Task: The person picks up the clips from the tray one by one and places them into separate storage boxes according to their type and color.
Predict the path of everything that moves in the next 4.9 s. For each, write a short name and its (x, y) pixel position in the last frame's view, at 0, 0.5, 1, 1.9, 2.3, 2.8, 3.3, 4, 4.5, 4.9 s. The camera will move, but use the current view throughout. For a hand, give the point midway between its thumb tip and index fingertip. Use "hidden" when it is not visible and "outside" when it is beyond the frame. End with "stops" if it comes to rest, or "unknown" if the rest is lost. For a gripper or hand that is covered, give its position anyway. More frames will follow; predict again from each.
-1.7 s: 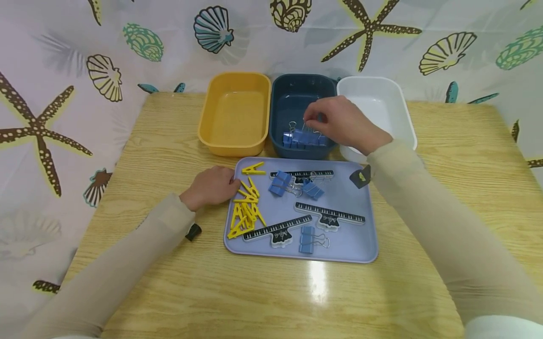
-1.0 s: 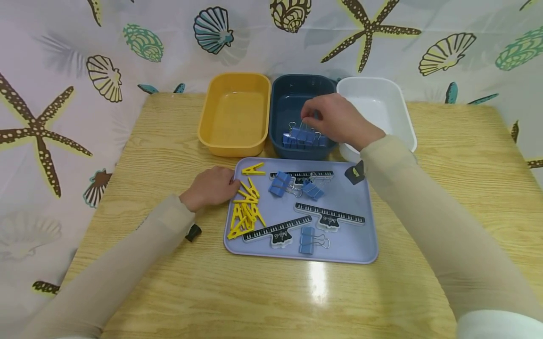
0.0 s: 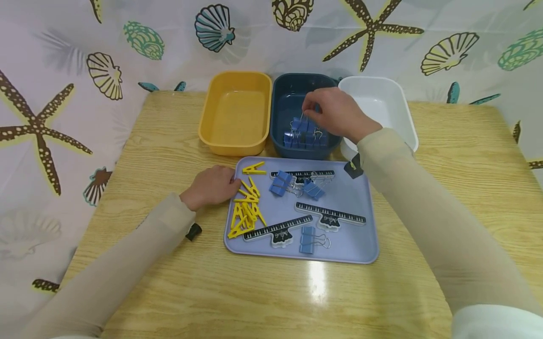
blue binder clip: (302, 126) (300, 123) (299, 119) (295, 117) (295, 117) (296, 116) (294, 114) (291, 119) (290, 124) (291, 127)
right hand: (305, 115) (303, 114) (302, 112) (298, 110) (299, 108) (298, 108) (297, 106) (291, 109) (290, 114) (292, 116)

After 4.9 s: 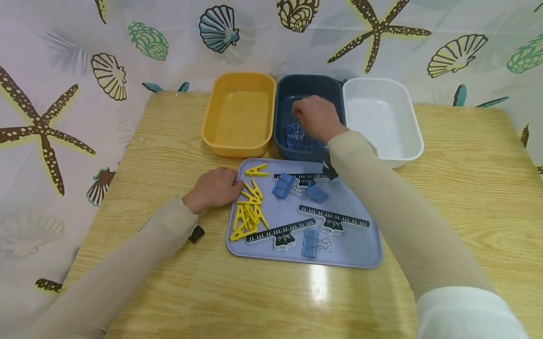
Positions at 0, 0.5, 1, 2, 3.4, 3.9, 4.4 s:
right hand: (296, 117) (295, 118) (295, 118) (297, 116) (298, 115) (302, 118) (306, 120)

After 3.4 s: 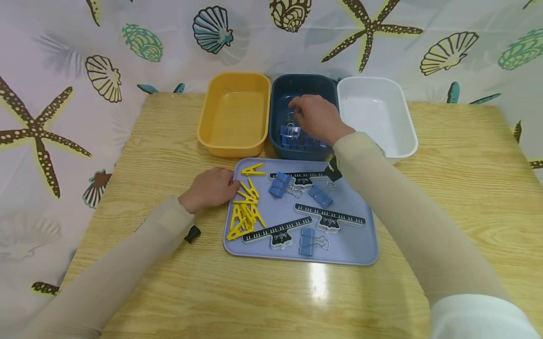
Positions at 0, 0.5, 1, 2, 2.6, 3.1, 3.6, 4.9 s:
right hand: (293, 114) (297, 117) (301, 120) (302, 130) (300, 139) (298, 150) (300, 160) (316, 184)

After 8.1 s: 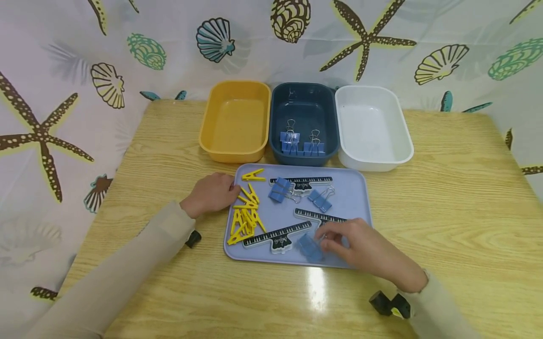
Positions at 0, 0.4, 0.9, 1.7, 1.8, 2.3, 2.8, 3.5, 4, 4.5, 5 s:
blue binder clip: (310, 249) (313, 248) (314, 241) (320, 231) (321, 230) (321, 223) (321, 219) (321, 213) (322, 206) (322, 201) (322, 195)
right hand: (318, 240) (319, 234) (321, 226) (321, 215) (321, 214) (321, 208) (321, 203) (323, 198) (322, 190) (324, 184) (322, 181)

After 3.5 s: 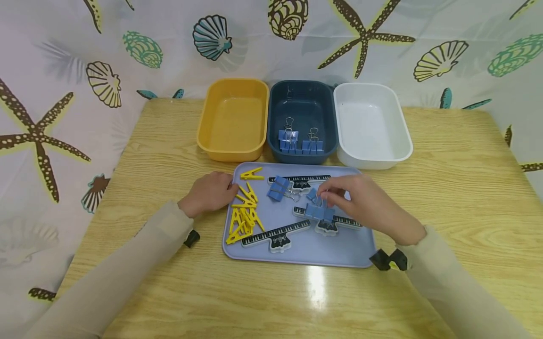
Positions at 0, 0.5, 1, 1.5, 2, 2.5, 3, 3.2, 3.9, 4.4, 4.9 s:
blue binder clip: (320, 212) (320, 205) (321, 199) (321, 194) (319, 190) (319, 186) (319, 182) (319, 180) (320, 173) (321, 169) (321, 164)
right hand: (321, 197) (321, 189) (322, 183) (321, 180) (319, 174) (320, 170) (320, 167) (320, 166) (320, 158) (322, 155) (322, 151)

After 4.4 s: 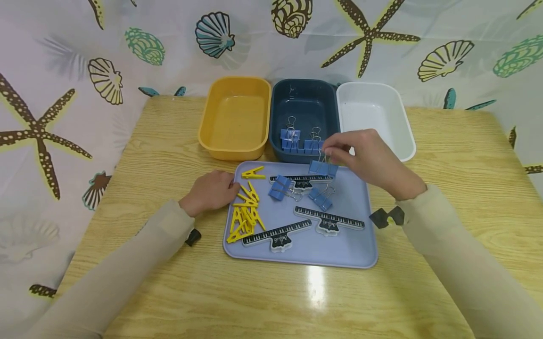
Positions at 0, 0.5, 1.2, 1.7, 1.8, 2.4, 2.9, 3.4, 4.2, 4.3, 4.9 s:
blue binder clip: (323, 169) (324, 164) (325, 158) (325, 154) (325, 154) (324, 148) (323, 142) (323, 138) (323, 132) (323, 131) (323, 125)
right hand: (324, 155) (324, 150) (325, 144) (326, 142) (326, 142) (326, 137) (325, 132) (327, 127) (326, 121) (326, 120) (326, 116)

